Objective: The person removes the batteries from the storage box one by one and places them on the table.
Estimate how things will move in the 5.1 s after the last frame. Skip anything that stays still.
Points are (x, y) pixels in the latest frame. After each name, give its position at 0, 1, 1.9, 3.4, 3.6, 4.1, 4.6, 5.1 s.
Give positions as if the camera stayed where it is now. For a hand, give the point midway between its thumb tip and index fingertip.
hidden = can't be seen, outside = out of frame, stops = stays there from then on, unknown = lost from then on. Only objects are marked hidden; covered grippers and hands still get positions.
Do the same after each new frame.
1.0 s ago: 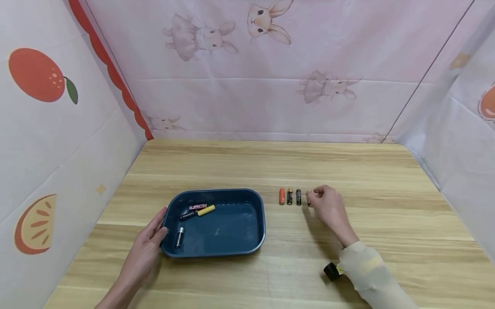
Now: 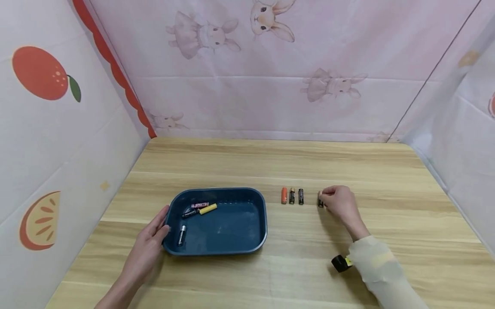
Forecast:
black battery with copper top: (320, 199) (311, 198) hidden (310, 198) stops
yellow battery: (208, 209) (208, 209) (208, 209) (206, 214) (206, 215) (250, 163) (318, 159) (321, 193)
right hand: (315, 195) (307, 192) (258, 170) (207, 219) (208, 219) (249, 173) (313, 167) (317, 199)

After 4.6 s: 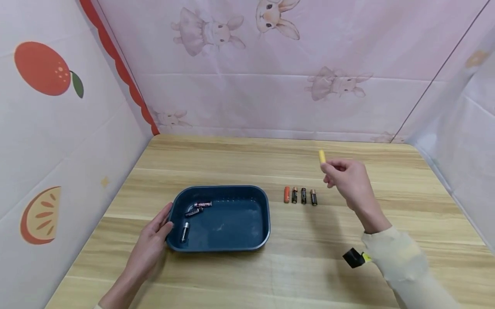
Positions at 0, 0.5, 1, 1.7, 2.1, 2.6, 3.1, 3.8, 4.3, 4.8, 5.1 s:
yellow battery: (323, 158) (325, 193) (323, 196) stops
black battery: (193, 212) (193, 212) (193, 212) (193, 212) (193, 212) (193, 212) (193, 212) (193, 212) (194, 213) (192, 209) (197, 198)
right hand: (317, 166) (321, 198) (318, 202) (318, 202) (319, 202) (304, 176) (226, 169) (189, 206) (194, 214) (195, 213) (192, 200)

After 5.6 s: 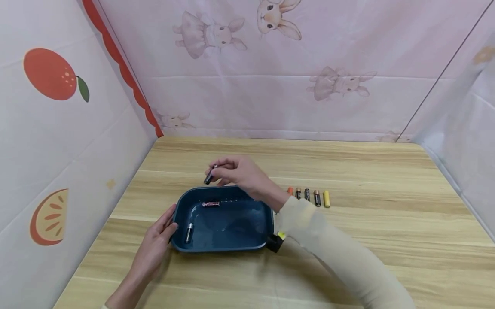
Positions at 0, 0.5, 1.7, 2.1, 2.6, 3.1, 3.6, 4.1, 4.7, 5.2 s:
black battery: (210, 175) (268, 148) (344, 192) (340, 199) (337, 201) stops
right hand: (207, 170) (263, 142) (337, 188) (333, 197) (330, 200) (332, 201) (334, 198) (319, 173) (250, 162) (206, 193)

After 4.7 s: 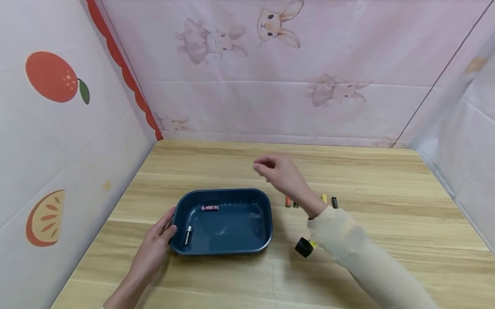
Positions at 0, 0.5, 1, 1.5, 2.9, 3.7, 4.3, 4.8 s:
pink and white labeled battery: (210, 207) (210, 207) (208, 207) (207, 211) (264, 148) (340, 158) (355, 185) (349, 200)
right hand: (250, 165) (206, 195) (203, 208) (206, 215) (260, 154) (334, 163) (348, 187) (343, 205)

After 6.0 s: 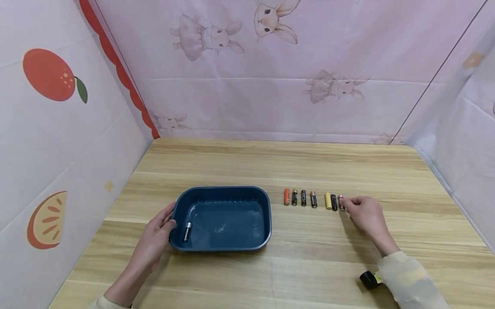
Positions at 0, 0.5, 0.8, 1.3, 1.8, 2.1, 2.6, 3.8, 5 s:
black and silver battery: (187, 232) (187, 232) (187, 232) (187, 232) (187, 232) (187, 232) (182, 227) (248, 177) (356, 166)
right hand: (339, 202) (342, 194) (329, 179) (260, 180) (200, 205) (188, 223) (178, 227) (243, 178) (349, 168)

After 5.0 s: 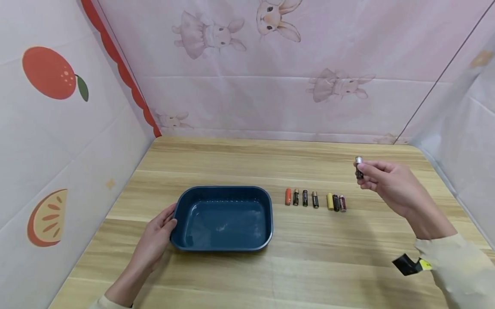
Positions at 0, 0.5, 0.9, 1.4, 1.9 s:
black and silver battery: (359, 167) (361, 190) (357, 202) (353, 204) (352, 205)
right hand: (352, 169) (352, 190) (349, 201) (346, 205) (344, 206)

